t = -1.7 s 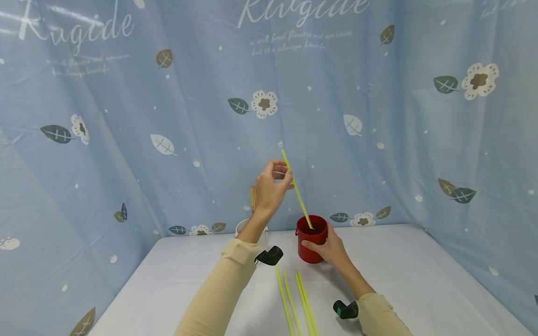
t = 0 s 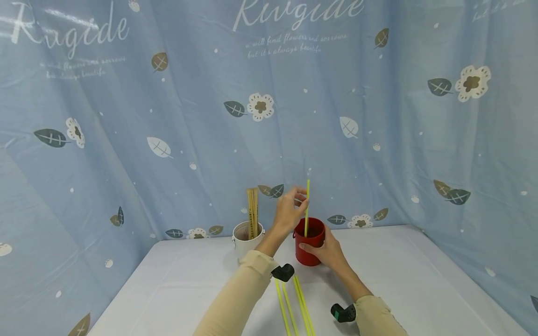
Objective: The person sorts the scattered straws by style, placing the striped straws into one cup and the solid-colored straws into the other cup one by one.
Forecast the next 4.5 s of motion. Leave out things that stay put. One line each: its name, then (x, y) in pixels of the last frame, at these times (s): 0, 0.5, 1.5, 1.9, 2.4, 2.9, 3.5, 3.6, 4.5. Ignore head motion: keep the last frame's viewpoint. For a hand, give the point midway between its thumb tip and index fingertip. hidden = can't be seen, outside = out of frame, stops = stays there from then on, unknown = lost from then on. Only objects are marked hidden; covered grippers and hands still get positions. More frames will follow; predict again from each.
yellow-green straw: (308, 208) (310, 210) (319, 211) stops
yellow-green straw: (282, 307) (282, 307) (282, 307) (282, 307) (282, 307) (282, 307) (278, 306) (275, 306) (267, 303)
left hand: (308, 198) (308, 201) (286, 242) (284, 257) (278, 267) (283, 285) (279, 289) (277, 288) (268, 291)

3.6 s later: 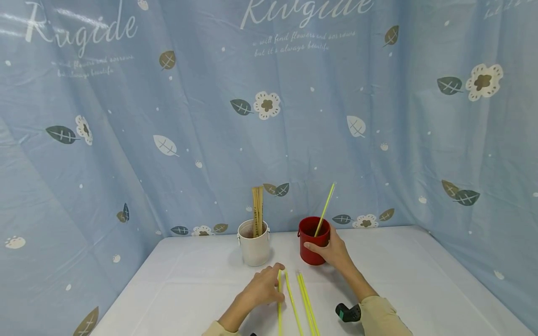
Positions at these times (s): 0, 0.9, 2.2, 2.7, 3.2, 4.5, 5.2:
yellow-green straw: (280, 304) (271, 301) (269, 301) (267, 295) (273, 282) (297, 203) (301, 195)
left hand: (282, 287) (273, 289) (271, 293) (272, 285) (277, 268) (295, 199) (297, 179)

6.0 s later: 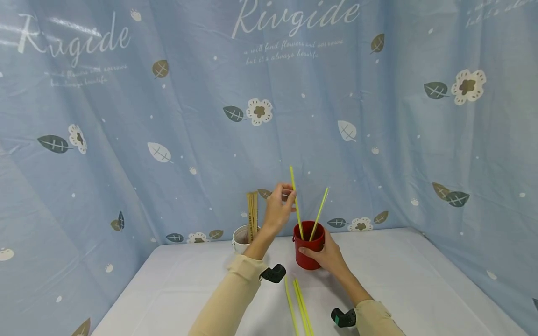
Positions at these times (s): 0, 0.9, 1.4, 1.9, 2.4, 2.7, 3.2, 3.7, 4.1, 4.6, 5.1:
yellow-green straw: (297, 203) (303, 210) (312, 211) stops
left hand: (294, 192) (303, 205) (298, 214) (298, 228) (291, 249) (288, 260) (290, 281) (294, 293) (293, 296) (286, 296) (283, 299)

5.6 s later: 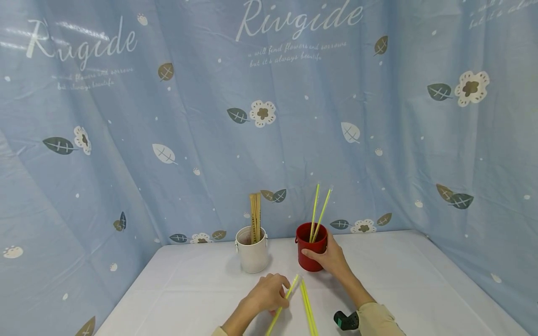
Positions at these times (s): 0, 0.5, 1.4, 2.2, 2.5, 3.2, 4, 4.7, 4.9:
yellow-green straw: (282, 305) (280, 296) (279, 277) (286, 221) (286, 212) (288, 203) (292, 208) (298, 210) (300, 211)
left hand: (285, 301) (286, 288) (286, 254) (284, 209) (280, 199) (280, 191) (290, 197) (297, 203) (298, 204)

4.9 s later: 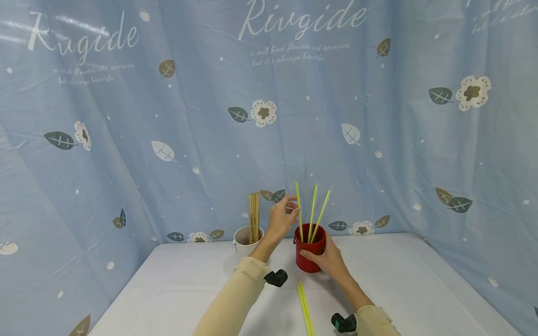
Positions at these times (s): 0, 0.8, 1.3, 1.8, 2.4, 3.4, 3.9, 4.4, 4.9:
yellow-green straw: (304, 310) (304, 310) (304, 310) (304, 310) (304, 310) (303, 311) (296, 311) (295, 310) (291, 308)
yellow-green straw: (308, 310) (308, 310) (308, 310) (308, 310) (308, 310) (306, 311) (299, 311) stops
left hand: (297, 205) (297, 205) (291, 218) (288, 241) (296, 281) (308, 312) (301, 309) (299, 311) (296, 307)

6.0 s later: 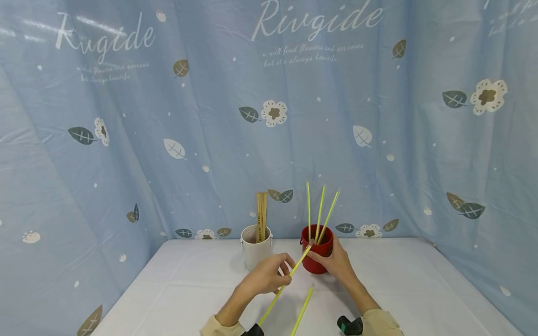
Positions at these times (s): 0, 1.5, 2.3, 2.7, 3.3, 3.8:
yellow-green straw: (285, 284) (298, 217) (304, 204) (307, 200) (309, 206) (314, 211)
left hand: (291, 279) (297, 204) (302, 192) (305, 188) (308, 197) (313, 207)

